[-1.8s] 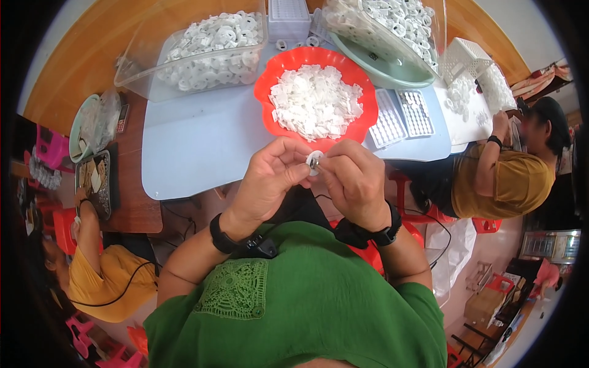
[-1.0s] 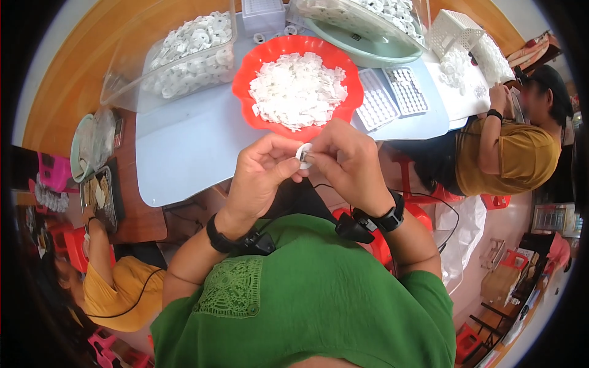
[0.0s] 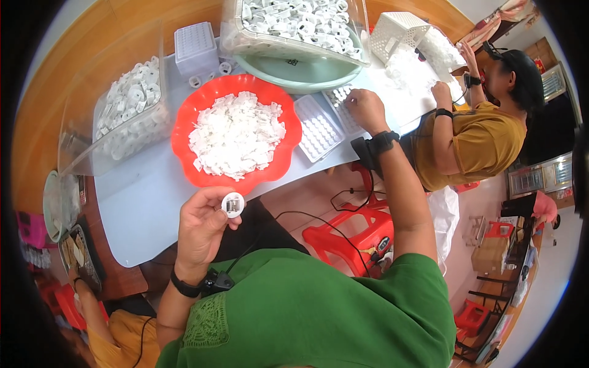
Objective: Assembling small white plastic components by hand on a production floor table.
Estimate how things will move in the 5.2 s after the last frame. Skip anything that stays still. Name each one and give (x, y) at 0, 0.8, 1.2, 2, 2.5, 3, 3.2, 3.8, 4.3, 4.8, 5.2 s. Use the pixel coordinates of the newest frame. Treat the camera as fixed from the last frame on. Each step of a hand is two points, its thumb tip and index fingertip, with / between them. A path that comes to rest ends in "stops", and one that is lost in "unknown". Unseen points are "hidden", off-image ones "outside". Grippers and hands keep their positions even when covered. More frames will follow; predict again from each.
round white plastic housing: (233, 204) (250, 199) (253, 210) (257, 222) (261, 217) (258, 214) (256, 215) (256, 215) (259, 222) (258, 226) (254, 221)
left hand: (223, 211)/(229, 191) (237, 204)/(247, 186) (246, 218)/(250, 197) (255, 230)/(257, 211) (260, 224)/(263, 207) (251, 221)/(258, 204) (248, 221)/(255, 204) (253, 224)/(253, 198) (261, 234)/(259, 213) (261, 236)/(262, 217) (255, 229)/(256, 212)
right hand: (350, 103)/(347, 102) (297, 181)/(296, 174) (266, 212)/(267, 209) (269, 226)/(277, 226) (273, 221)/(279, 219) (265, 217)/(265, 210) (261, 214)/(262, 212) (265, 220)/(264, 215) (271, 227)/(267, 222) (268, 230)/(266, 227) (265, 228)/(261, 224)

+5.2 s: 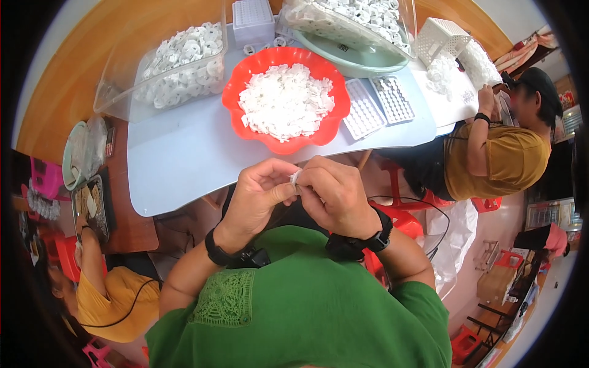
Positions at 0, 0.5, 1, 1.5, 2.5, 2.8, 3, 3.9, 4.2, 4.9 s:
round white plastic housing: (295, 179) (254, 164) (244, 158) (249, 154) (275, 169) (276, 170) (277, 173) (278, 168) (280, 171) (279, 164)
small flat white plastic cover: hidden hidden hidden (288, 120) (278, 173) (277, 173) (280, 175) (280, 172) (281, 174) (279, 165)
left hand: (294, 188)/(299, 172) (243, 168)/(257, 147) (231, 161)/(246, 146) (235, 156)/(251, 142) (264, 177)/(277, 156) (265, 177)/(279, 156) (269, 179)/(283, 159) (276, 172)/(285, 149) (277, 174)/(287, 153) (271, 163)/(284, 148)
right hand: (305, 188)/(304, 182) (326, 107)/(322, 105) (311, 105)/(310, 105) (296, 120)/(294, 116) (289, 170)/(286, 166) (290, 170)/(288, 166) (292, 171)/(289, 167) (290, 167)/(291, 162) (294, 170)/(292, 168) (289, 161)/(295, 156)

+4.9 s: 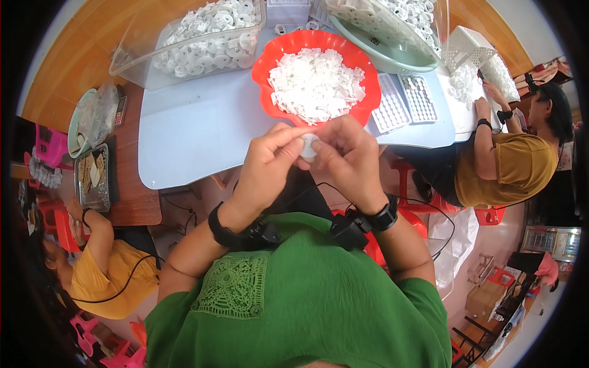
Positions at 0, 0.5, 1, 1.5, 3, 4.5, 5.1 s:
round white plastic housing: (308, 146) (334, 143) (319, 148) (217, 26) hidden hidden hidden
round white plastic housing: hidden hidden hidden hidden (395, 58) (321, 132) (333, 152)
left hand: (301, 144)/(314, 130) (314, 156)/(325, 130) (323, 164)/(324, 138) (207, 28)/(225, 28) (301, 99)/(313, 87) (308, 126)/(322, 122) (327, 149)/(336, 142)
right hand: (319, 144)/(326, 139) (350, 141)/(337, 132) (334, 145)/(329, 135) (384, 102)/(383, 99) (408, 58)/(403, 55) (424, 91)/(424, 90) (344, 159)/(348, 154)

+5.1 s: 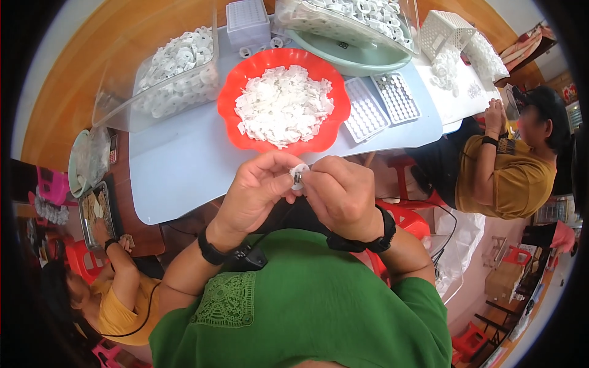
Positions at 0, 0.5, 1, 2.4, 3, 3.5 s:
round white plastic housing: (298, 177) (298, 186) (286, 168) (290, 163) (294, 173) (291, 179)
left hand: (290, 175)/(301, 165) (292, 184)/(303, 175) (272, 164)/(288, 157) (276, 158)/(292, 152) (280, 167)/(296, 161) (282, 174)/(297, 166)
right hand: (311, 182)/(311, 178) (304, 188)/(309, 175) (416, 104)/(414, 103) (419, 102)/(419, 100) (309, 173)/(310, 169) (301, 181)/(303, 178)

